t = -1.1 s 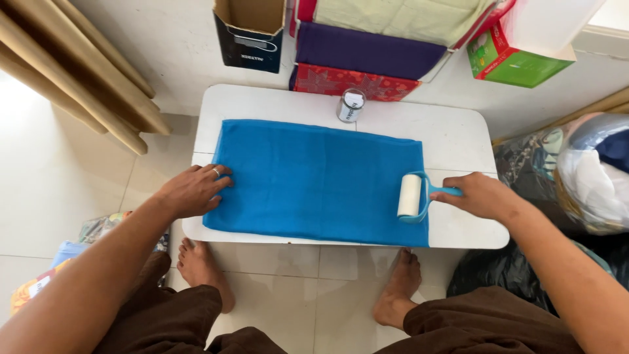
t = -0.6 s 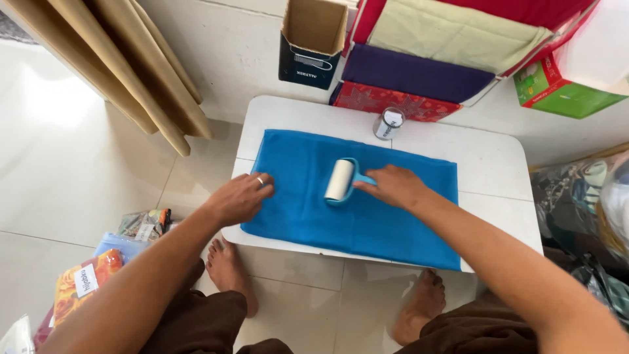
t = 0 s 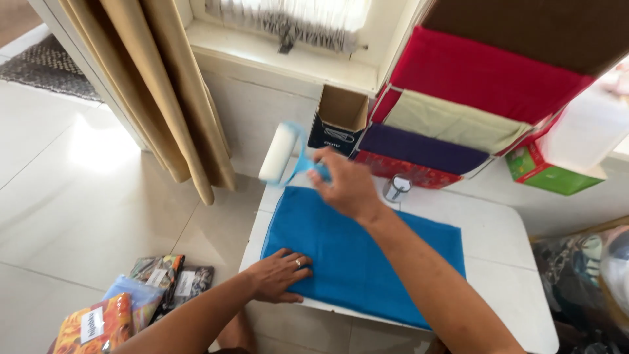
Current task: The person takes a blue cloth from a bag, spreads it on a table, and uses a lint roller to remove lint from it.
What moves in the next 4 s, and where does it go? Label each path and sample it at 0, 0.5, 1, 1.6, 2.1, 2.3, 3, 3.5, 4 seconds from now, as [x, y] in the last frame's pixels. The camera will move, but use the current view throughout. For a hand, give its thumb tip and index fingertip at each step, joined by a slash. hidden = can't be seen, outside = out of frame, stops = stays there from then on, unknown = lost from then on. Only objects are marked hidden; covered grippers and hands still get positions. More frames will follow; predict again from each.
blue cloth: [362, 256] [362, 256] [362, 256] [369, 258] [372, 272] [375, 266] [368, 257] stops
blue-handled lint roller: [293, 159] [352, 104] [352, 121] stops
left hand: [303, 303]/[311, 273] [292, 304]/[301, 272] [273, 295]/[293, 273] [276, 280]/[276, 277] [273, 292]/[274, 288] [286, 250]/[285, 247] [290, 211]/[290, 212] [310, 218]/[314, 210] [294, 264]/[301, 225]
right hand: [313, 172]/[318, 162] [360, 118]/[374, 99] [422, 324]/[419, 287] [464, 335]/[464, 332] [484, 339]/[481, 336] [482, 298]/[476, 296] [467, 258]/[462, 257] [454, 255]/[460, 238] [441, 300]/[437, 256]

